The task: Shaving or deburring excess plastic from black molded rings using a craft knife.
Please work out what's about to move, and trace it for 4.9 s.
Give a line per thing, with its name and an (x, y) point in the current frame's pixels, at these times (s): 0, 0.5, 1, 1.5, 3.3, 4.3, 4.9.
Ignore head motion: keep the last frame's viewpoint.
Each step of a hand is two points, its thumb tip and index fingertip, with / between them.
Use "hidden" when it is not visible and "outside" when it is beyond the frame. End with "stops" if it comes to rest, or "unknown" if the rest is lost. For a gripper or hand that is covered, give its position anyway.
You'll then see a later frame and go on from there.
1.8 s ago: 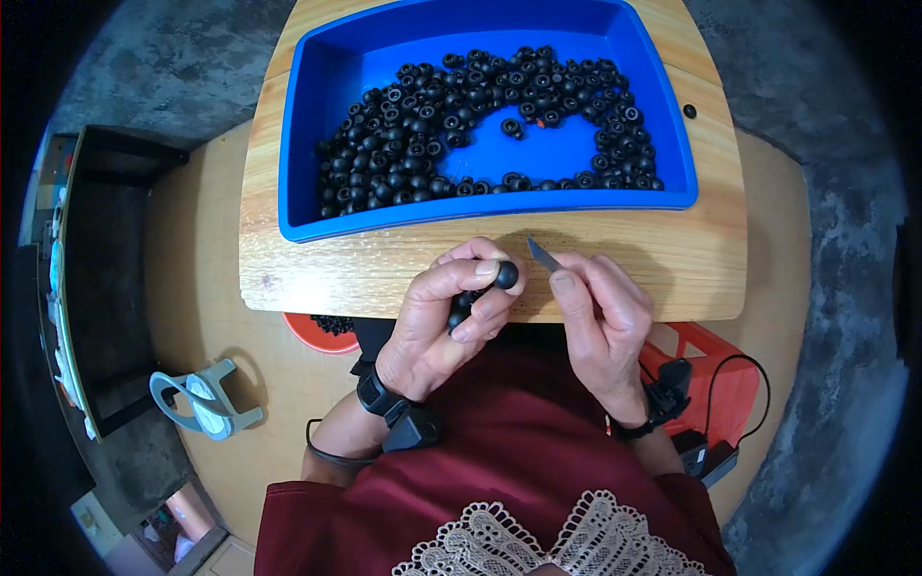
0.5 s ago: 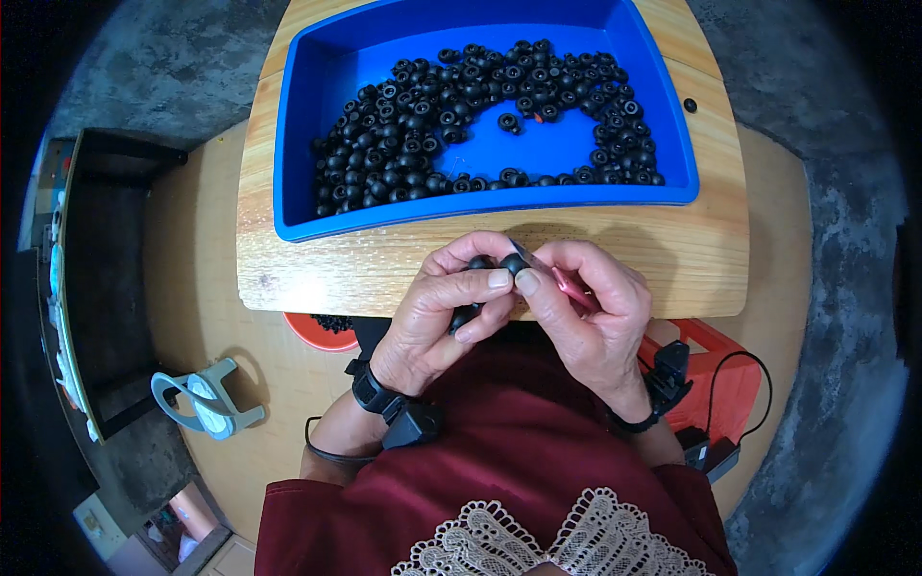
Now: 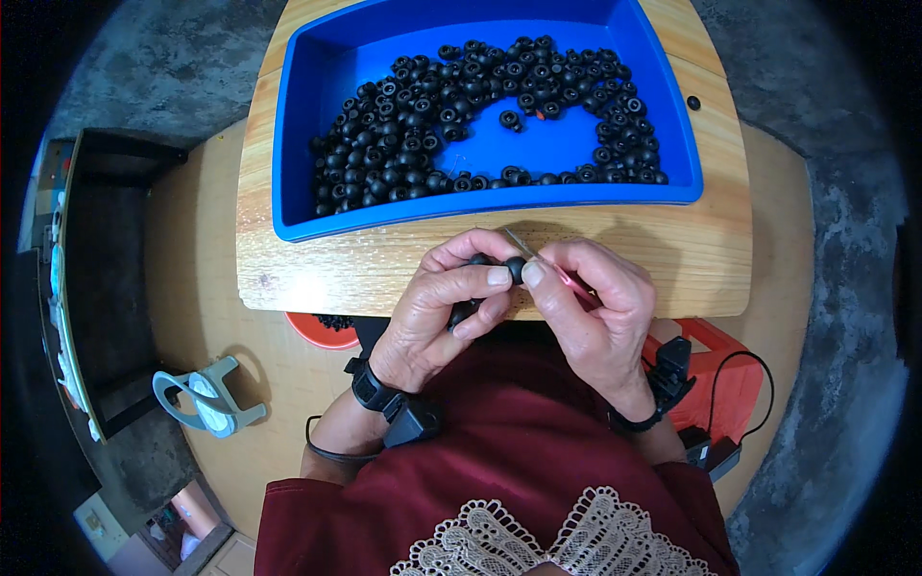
pink-handled craft knife: (559, 275) (575, 270) (534, 287) (533, 287) (554, 154) (559, 126) (531, 179)
left hand: (501, 273)/(506, 259) (488, 256)/(501, 244) (480, 258)/(500, 244) (483, 261)/(497, 251) (279, 314)/(283, 310) (379, 237)/(403, 230) (455, 267)/(442, 202)
right hand: (541, 272)/(546, 269) (548, 271)/(562, 260) (518, 294)/(542, 263) (522, 294)/(543, 272) (561, 175)/(563, 170) (528, 145)/(558, 153) (497, 209)/(497, 216)

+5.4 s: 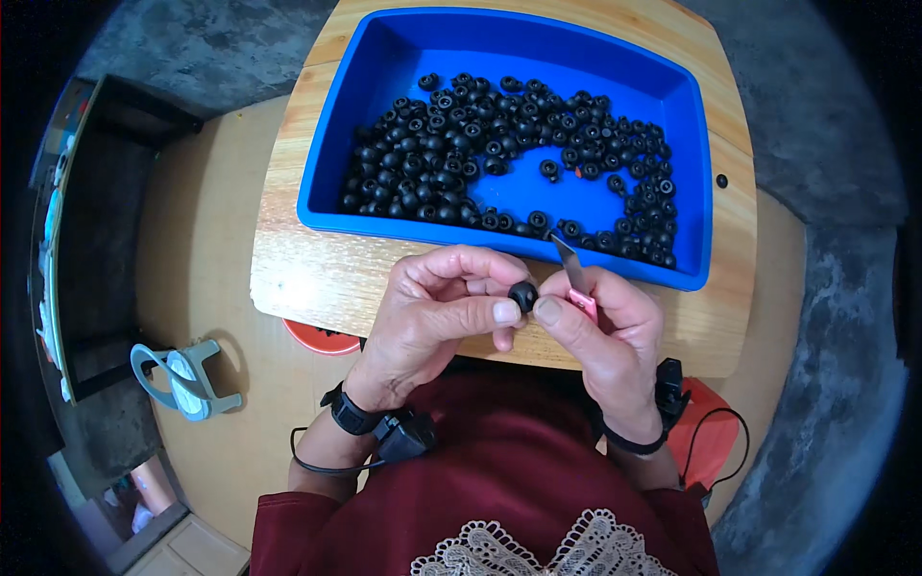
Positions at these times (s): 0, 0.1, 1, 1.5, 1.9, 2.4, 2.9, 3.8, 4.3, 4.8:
pink-handled craft knife: (578, 284) (576, 284) (582, 290) (734, 212) (713, 190) (746, 182) (600, 192) (591, 231) (599, 278) (590, 292)
black molded ring: (523, 297) (523, 295) (550, 301) (736, 224) (709, 193) (712, 181) (712, 181) (712, 181) (712, 181) hidden
left hand: (509, 304)/(515, 276) (505, 298)/(513, 276) (532, 314)/(534, 288) (532, 307)/(534, 299) (487, 297)/(486, 295) (487, 289)/(485, 291) (480, 289)/(479, 290) (494, 294)/(495, 282) (535, 307)/(538, 260) (529, 300)/(538, 264)
right hand: (542, 306)/(544, 297) (543, 307)/(545, 298) (558, 308)/(555, 307) (722, 222)/(720, 248) (703, 190)/(710, 214) (733, 190)/(734, 223) (622, 200)/(630, 204) (592, 227)/(596, 212) (558, 300)/(562, 259) (548, 305)/(555, 280)

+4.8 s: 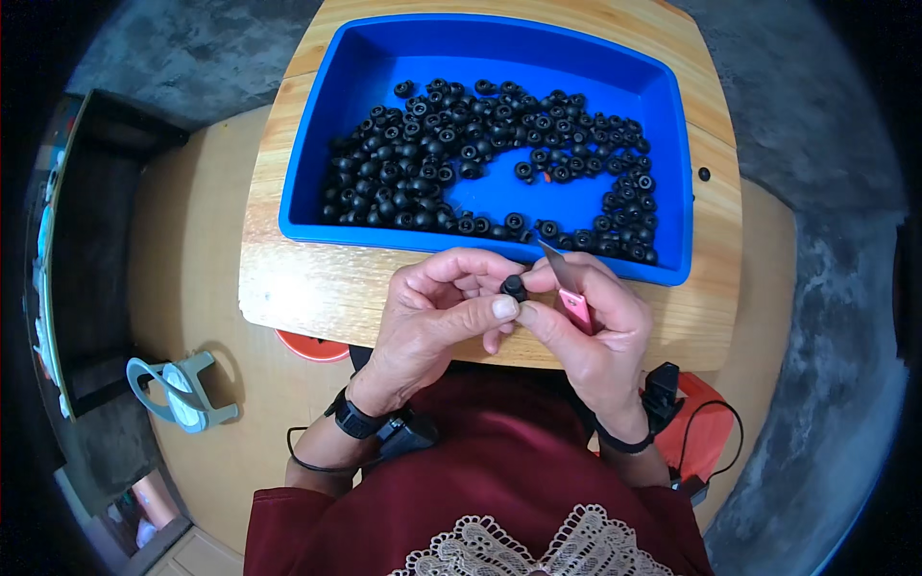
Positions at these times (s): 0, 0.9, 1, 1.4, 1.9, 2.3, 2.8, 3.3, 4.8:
pink-handled craft knife: (569, 292) (556, 300) (556, 299) (557, 297) (566, 301) (558, 297) (571, 302) (528, 316) (544, 302)
black molded ring: (513, 289) (505, 298) (502, 297) (507, 297) (506, 307) (508, 305) (506, 301) (501, 295) (488, 307)
left hand: (508, 303)/(517, 266) (513, 321)/(520, 277) (510, 321)/(518, 274) (505, 317)/(512, 276) (505, 324)/(509, 288) (512, 325)/(517, 288) (497, 305)/(507, 281) (483, 298)/(494, 281) (466, 302)/(485, 286)
right hand: (527, 307)/(534, 282) (531, 301)/(526, 276) (529, 299)/(526, 278) (526, 306)/(526, 288) (530, 313)/(537, 295) (524, 308)/(532, 303) (543, 307)/(546, 299) (523, 325)/(541, 298) (552, 313)/(560, 303)

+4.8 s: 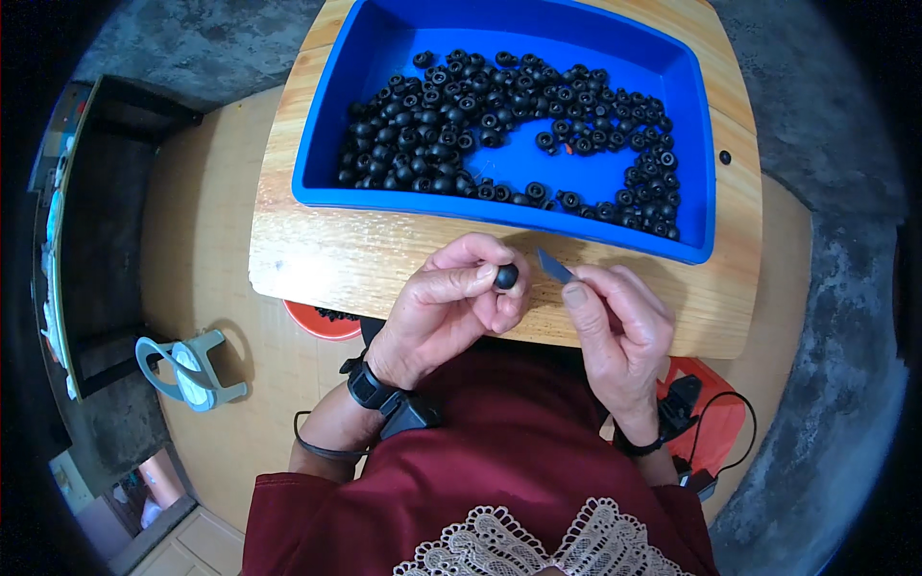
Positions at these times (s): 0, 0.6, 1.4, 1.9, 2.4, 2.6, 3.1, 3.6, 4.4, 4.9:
pink-handled craft knife: (563, 274) (563, 182) (560, 182) (588, 253) (582, 275) (579, 275) (546, 277) (535, 287) (537, 270) (561, 288)
black molded ring: hidden hidden hidden (530, 271) (527, 273) (525, 272) (512, 268) (513, 266) (506, 286) (509, 279)
left hand: (482, 270)/(503, 254) (475, 254)/(494, 249) (489, 246)/(503, 251) (507, 273)/(526, 235) (506, 264)/(523, 251) (501, 266)/(519, 251) (491, 254)/(504, 257) (488, 256)/(499, 260) (489, 267)/(498, 270) (491, 262)/(498, 268)
right hand: (571, 285)/(580, 276) (561, 196)/(557, 181) (558, 194)/(562, 186) (547, 277)/(553, 253) (540, 283)/(548, 270) (540, 281)/(547, 264) (547, 291)/(561, 269) (528, 297)/(547, 271) (542, 283)/(558, 269) (532, 289)/(544, 271)

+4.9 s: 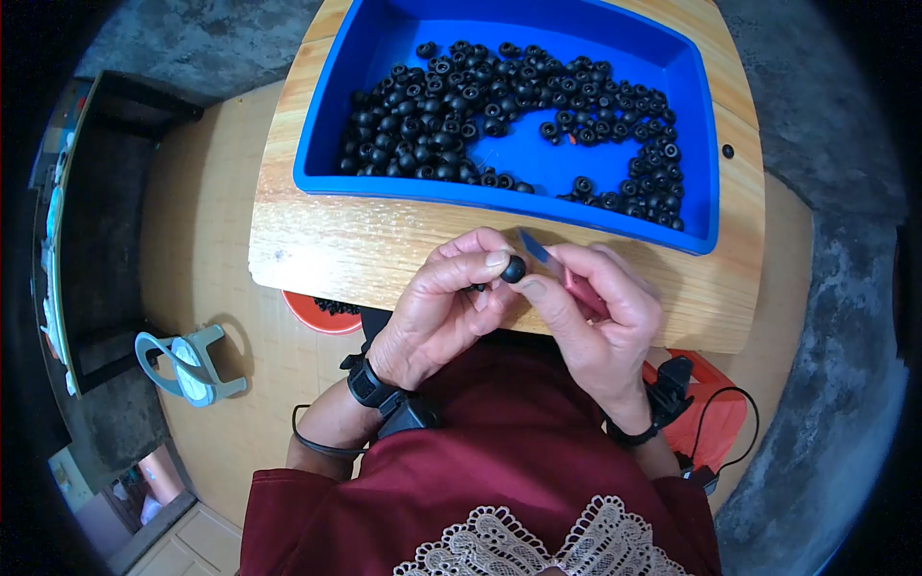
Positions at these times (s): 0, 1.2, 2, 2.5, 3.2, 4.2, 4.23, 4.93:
pink-handled craft knife: (565, 276) (557, 270) (544, 285) (539, 283) (569, 266) (616, 161) (620, 172) (586, 252)
black molded ring: (511, 268) (514, 255) (514, 255) (516, 259) (506, 268) (500, 250) (502, 250) hidden
black molded ring: hidden hidden hidden hidden hidden (595, 188) (595, 188) (537, 261)
left hand: (494, 251)/(501, 257) (488, 243)/(511, 241) (488, 249)/(512, 238) (488, 252)/(507, 243) (484, 255)/(506, 246) (484, 233)/(500, 230) (481, 234)/(500, 229) (511, 257)/(524, 233)
right hand: (535, 278)/(548, 260) (527, 268)/(536, 254) (532, 293)/(554, 265) (527, 292)/(549, 266) (566, 275)/(583, 266) (591, 188)/(590, 168) (592, 195)/(588, 173) (545, 266)/(555, 256)

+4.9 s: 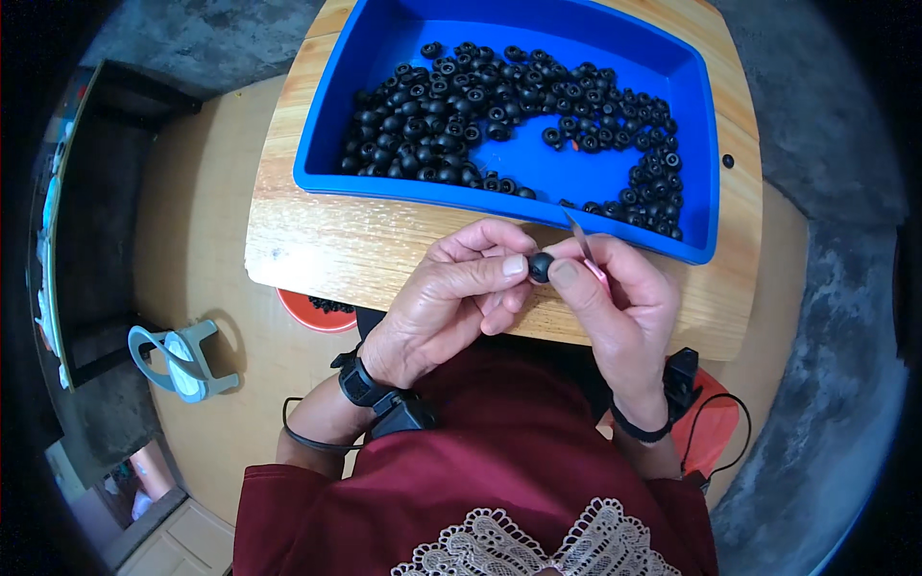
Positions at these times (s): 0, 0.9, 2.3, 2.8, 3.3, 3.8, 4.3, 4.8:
pink-handled craft knife: (589, 259) (555, 274) (605, 250) (622, 197) (626, 178) (599, 266) (601, 266) (580, 276)
black molded ring: (540, 266) (525, 257) (503, 270) (514, 263) (519, 270) hidden hidden hidden
black molded ring: hidden hidden hidden hidden (593, 193) (549, 257) (544, 267) (534, 268)
left hand: (515, 262)/(528, 239) (510, 254)/(522, 244) (486, 260)/(505, 247) (504, 238)/(523, 247) (513, 235)/(529, 250) (524, 261)/(547, 242) (530, 280)/(541, 247) (520, 276)/(532, 251)
right hand: (548, 272)/(558, 262) (555, 289)/(567, 271) (603, 266)/(619, 260) (622, 212)/(615, 195) (602, 187)/(606, 187) (566, 267)/(577, 257) (563, 272)/(569, 261) (544, 286)/(555, 270)

